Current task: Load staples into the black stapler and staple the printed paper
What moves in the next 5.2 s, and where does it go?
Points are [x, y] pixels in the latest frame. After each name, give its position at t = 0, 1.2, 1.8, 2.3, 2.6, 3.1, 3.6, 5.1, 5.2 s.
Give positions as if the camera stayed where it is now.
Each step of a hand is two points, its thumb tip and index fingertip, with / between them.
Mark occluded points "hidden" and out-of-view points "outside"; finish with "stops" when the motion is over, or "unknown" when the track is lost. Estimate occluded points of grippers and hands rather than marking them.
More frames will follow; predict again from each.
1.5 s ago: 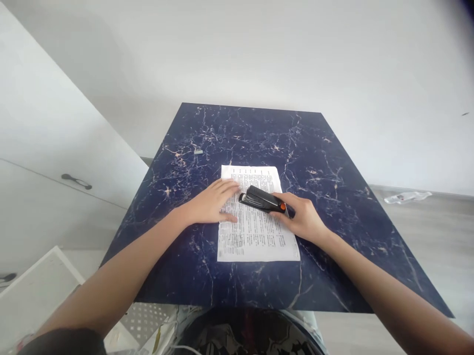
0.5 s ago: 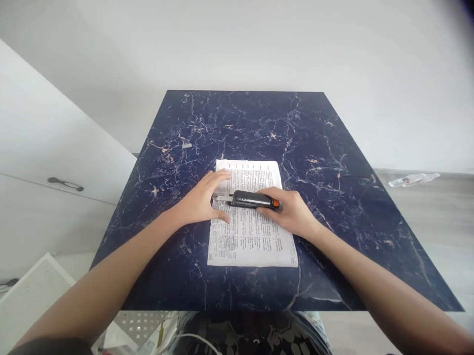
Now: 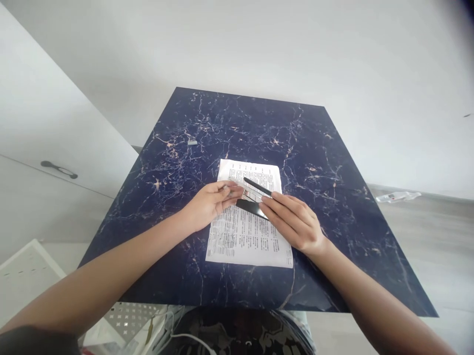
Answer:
black stapler with orange button: [258, 198] [257, 203] [257, 203] [257, 203] [257, 203] [257, 203] [257, 202] [295, 180] [305, 177]
strip of staples: [192, 142] [192, 142] [192, 142] [201, 152] [208, 160] [227, 184] [233, 196] hidden hidden
left hand: [233, 187]/[240, 186] [233, 203]/[238, 191] [218, 184]/[223, 188] [198, 166]/[205, 172] [204, 166]/[200, 161] [227, 188]/[231, 185] [230, 198]/[237, 198] [224, 190]/[214, 181] [222, 193]/[214, 185]
right hand: [274, 215]/[262, 207] [302, 158]/[303, 155] unknown

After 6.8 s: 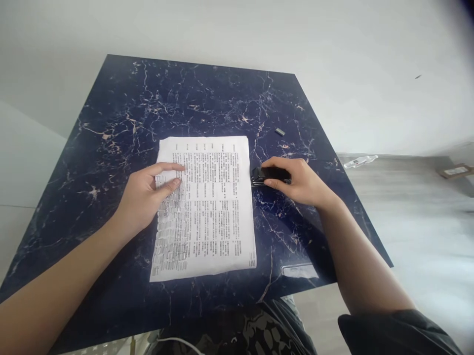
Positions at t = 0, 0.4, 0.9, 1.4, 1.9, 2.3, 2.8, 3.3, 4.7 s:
black stapler with orange button: [271, 177] [259, 180] [254, 181] [252, 182] [251, 182] [251, 182] [267, 171] [284, 160] [288, 171]
printed paper: hidden [205, 210] [206, 210] [207, 209] [206, 208] [207, 208] [207, 212] [205, 211] [189, 199]
right hand: [265, 180]/[261, 172] [261, 164]/[268, 184] [259, 166]/[266, 186] [257, 170]/[264, 188] [257, 171]/[264, 187] [258, 170]/[264, 187] [252, 174]/[256, 181] [276, 164]/[284, 165] [248, 184]/[239, 189]

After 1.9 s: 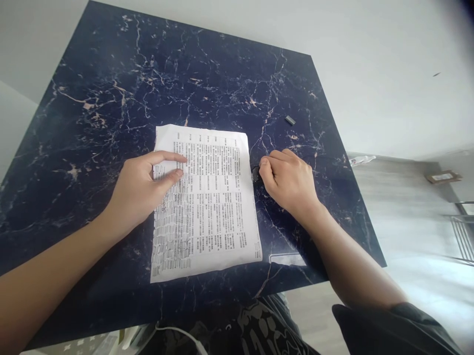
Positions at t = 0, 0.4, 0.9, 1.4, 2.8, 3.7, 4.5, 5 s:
black stapler with orange button: [256, 174] [256, 174] [275, 163] [294, 151] [298, 165] [298, 165] [230, 172] [227, 179]
printed paper: [205, 199] [205, 199] [206, 203] [204, 201] [186, 187] [190, 198] [218, 208] [215, 207]
left hand: [182, 175]/[185, 163] [182, 174]/[184, 163] [182, 174]/[185, 163] [179, 171]/[183, 157] [156, 157]/[158, 145] [167, 162]/[172, 149] [221, 201]/[201, 161] [142, 154]/[180, 147]
right hand: [264, 161]/[270, 181] [265, 161]/[269, 180] [258, 165]/[261, 173] [286, 156]/[295, 157] [253, 176]/[242, 180] [354, 186]/[348, 180] [232, 180]/[226, 170] [247, 184]/[230, 164]

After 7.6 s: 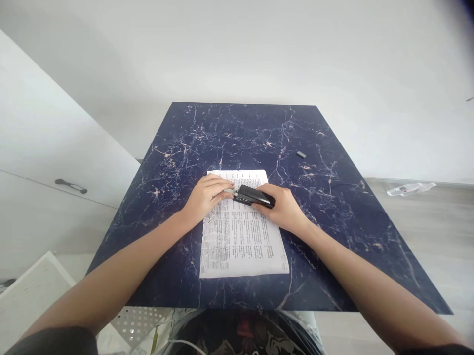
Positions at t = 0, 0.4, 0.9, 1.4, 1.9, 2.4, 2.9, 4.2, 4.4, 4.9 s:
black stapler with orange button: [254, 196] [254, 197] [254, 197] [254, 196] [253, 197] [250, 213] [298, 213] [197, 202] [189, 200] [214, 207]
printed paper: [241, 222] [241, 222] [241, 222] [241, 222] [241, 222] [241, 222] [292, 224] [192, 216] [184, 214] [208, 219]
left hand: [233, 197]/[235, 190] [233, 193]/[234, 189] [233, 192]/[234, 189] [234, 191]/[234, 189] [232, 196]/[237, 189] [240, 227]/[247, 204] [216, 181]/[225, 184] [110, 143]/[125, 155] [116, 143]/[129, 155] [137, 143]/[152, 155]
right hand: [257, 204]/[256, 200] [257, 204]/[256, 200] [256, 204]/[257, 200] [256, 204]/[256, 200] [256, 204]/[257, 200] [248, 222]/[243, 211] [297, 222]/[288, 204] [174, 179]/[181, 155] [167, 175]/[172, 155] [197, 192]/[186, 184]

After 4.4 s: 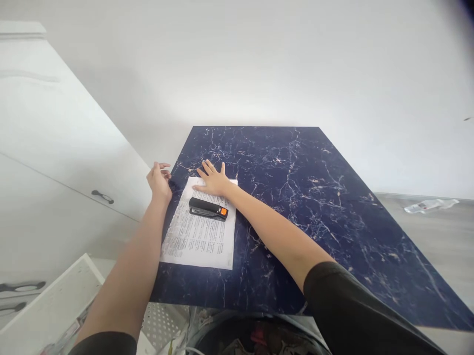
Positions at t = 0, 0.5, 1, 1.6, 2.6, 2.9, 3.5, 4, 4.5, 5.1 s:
black stapler with orange button: [208, 209] [231, 215] [261, 220] [265, 214] [265, 206] [278, 196] [261, 202] [267, 208] stops
printed paper: [204, 222] [227, 227] [258, 229] stops
strip of staples: [211, 163] [211, 163] [211, 163] [211, 163] [211, 163] [211, 163] [211, 163] [211, 163] [210, 163] [222, 173]
strip of staples: hidden hidden hidden hidden hidden [236, 191] [278, 173] [302, 162] stops
left hand: [156, 159]/[163, 169] [173, 159]/[182, 169] [247, 232]/[245, 210] [250, 228]/[247, 209] [246, 199]/[248, 195] [235, 189]/[233, 187] [258, 216]/[256, 207] [227, 185]/[228, 197] [231, 187]/[230, 200] [226, 184]/[222, 179]
right hand: [192, 186]/[195, 169] [217, 201]/[207, 194] [259, 194]/[253, 194] [281, 212]/[268, 207] [276, 211]/[259, 207] [276, 204]/[277, 197] [263, 218]/[253, 214] [304, 163]/[304, 165] [217, 165]/[208, 161] [228, 175]/[221, 174]

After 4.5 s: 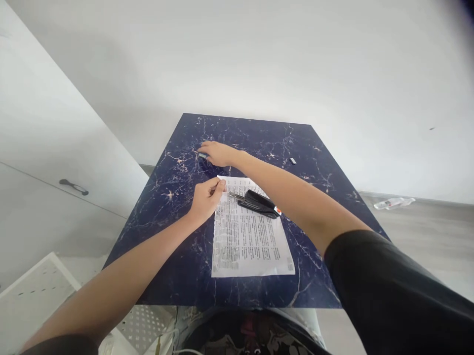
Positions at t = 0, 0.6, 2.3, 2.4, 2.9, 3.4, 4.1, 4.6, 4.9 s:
black stapler with orange button: [259, 204] [259, 204] [259, 204] [259, 204] [263, 205] [270, 205] [303, 191] [299, 206] [294, 206]
printed paper: [250, 226] [250, 226] [250, 226] [250, 226] [250, 226] [250, 226] [243, 225] [242, 230] [239, 222]
strip of staples: [202, 155] [216, 166] [242, 196] [242, 196] hidden hidden hidden hidden hidden
left hand: [225, 182]/[223, 196] [220, 178]/[215, 173] [238, 197]/[242, 196] [238, 196]/[243, 195] [238, 199]/[242, 200] [238, 207]/[247, 202] [227, 195]/[215, 177] [227, 197]/[224, 183] [227, 190]/[231, 181]
right hand: [210, 158]/[200, 153] [221, 169]/[215, 168] [286, 220]/[273, 206] [271, 211]/[268, 189] [268, 208]/[260, 196] [274, 206]/[268, 197] [306, 197]/[303, 189] [298, 208]/[293, 204] [294, 209]/[287, 205]

